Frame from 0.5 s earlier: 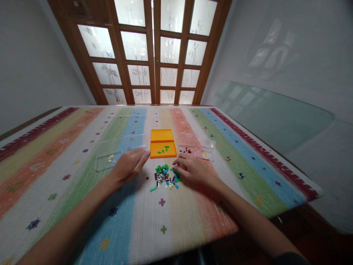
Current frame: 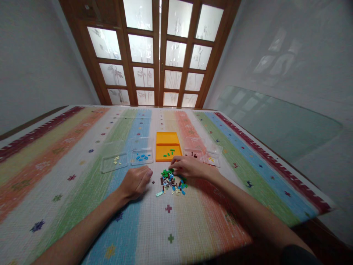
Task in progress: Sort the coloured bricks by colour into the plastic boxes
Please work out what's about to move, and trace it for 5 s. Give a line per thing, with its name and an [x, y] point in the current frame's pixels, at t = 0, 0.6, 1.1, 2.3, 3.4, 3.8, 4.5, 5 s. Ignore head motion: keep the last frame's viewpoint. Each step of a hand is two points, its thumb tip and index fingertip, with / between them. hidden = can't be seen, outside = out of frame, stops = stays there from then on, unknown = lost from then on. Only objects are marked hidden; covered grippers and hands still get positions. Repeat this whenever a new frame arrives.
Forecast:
small green brick: hidden [172, 172] [175, 169] hidden [168, 151] stops
right hand: [175, 174]/[170, 173] [180, 171]/[174, 175] [181, 170]/[176, 172] [179, 169]/[179, 172] [169, 152]/[167, 151] [175, 150]/[172, 151] [184, 172]/[185, 178] [189, 175]/[183, 176]

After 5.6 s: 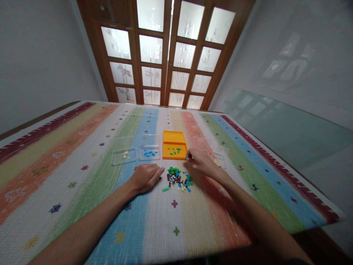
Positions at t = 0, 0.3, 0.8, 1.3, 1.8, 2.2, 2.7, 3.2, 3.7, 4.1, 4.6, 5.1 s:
small green brick: [186, 158] [181, 151] [183, 153] [183, 153] [183, 153] [183, 153] [183, 153] [183, 153] [183, 153] [183, 153] [183, 153] hidden
small dark brown brick: hidden hidden hidden [166, 177] [170, 173] [202, 151] hidden hidden hidden hidden hidden hidden
right hand: [190, 162]/[188, 161] [185, 153]/[182, 153] [187, 150]/[180, 150] [170, 180]/[166, 179] [175, 174]/[170, 175] [205, 152]/[201, 153] [207, 149]/[206, 151] [182, 181]/[177, 182] [180, 180]/[175, 181] [180, 181]/[176, 181] [179, 181]/[178, 181] [180, 181]/[179, 182]

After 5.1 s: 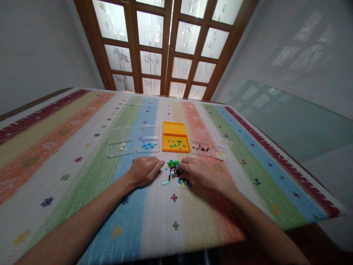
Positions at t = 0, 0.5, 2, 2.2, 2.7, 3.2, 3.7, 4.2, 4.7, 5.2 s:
bunch of dark brown bricks: [177, 171] [177, 172] [200, 146] [201, 146] hidden hidden hidden hidden hidden hidden
bunch of dark brown bricks: hidden hidden hidden hidden hidden [174, 172] [173, 172] [174, 172] [174, 171] [191, 151]
right hand: [180, 175]/[179, 175] [182, 173]/[180, 176] [202, 147]/[198, 145] [203, 146]/[197, 145] [181, 177]/[176, 177] [177, 175]/[174, 176] [176, 175]/[174, 175] [178, 176]/[175, 177] [179, 175]/[176, 176] [190, 153]/[190, 155]

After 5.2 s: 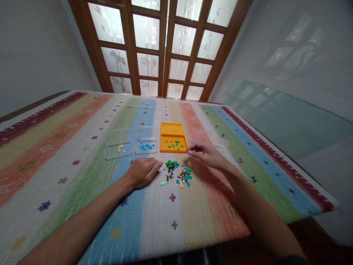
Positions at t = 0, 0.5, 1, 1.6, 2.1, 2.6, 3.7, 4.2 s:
bunch of dark brown bricks: [189, 151] [202, 142] [203, 143] hidden hidden hidden hidden hidden
bunch of green bricks: hidden hidden hidden [170, 163] [171, 163] [168, 163] [174, 157] [175, 157]
right hand: [188, 153]/[188, 155] [200, 142]/[201, 144] [203, 143]/[200, 143] [197, 150]/[191, 150] [173, 167]/[169, 164] [167, 168]/[165, 165] [173, 160]/[174, 160] [175, 159]/[175, 159]

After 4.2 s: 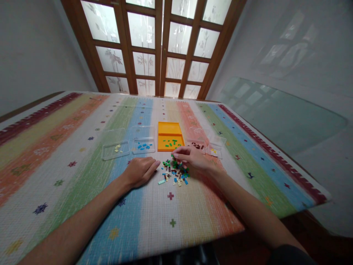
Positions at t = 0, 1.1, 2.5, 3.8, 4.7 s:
bunch of green bricks: [173, 155] [171, 141] stops
left hand: [158, 164]/[152, 172] [158, 164]/[153, 172] [151, 158]/[149, 169] [154, 160]/[150, 171] [155, 160]/[151, 172]
right hand: [172, 157]/[173, 158] [173, 141]/[169, 142] [161, 168]/[159, 168] [183, 152]/[181, 153] [168, 172]/[168, 172]

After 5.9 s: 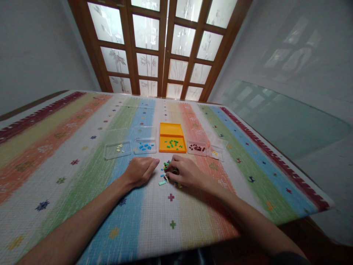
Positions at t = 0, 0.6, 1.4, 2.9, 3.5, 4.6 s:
bunch of dark brown bricks: [167, 172] [167, 169] [196, 144] hidden hidden hidden
small dark brown brick: hidden hidden hidden [168, 168] [166, 169] [198, 146]
right hand: [168, 174]/[167, 173] [169, 172]/[168, 173] [196, 147]/[197, 147] [171, 168]/[165, 169] [169, 173]/[166, 174] [198, 148]/[196, 150]

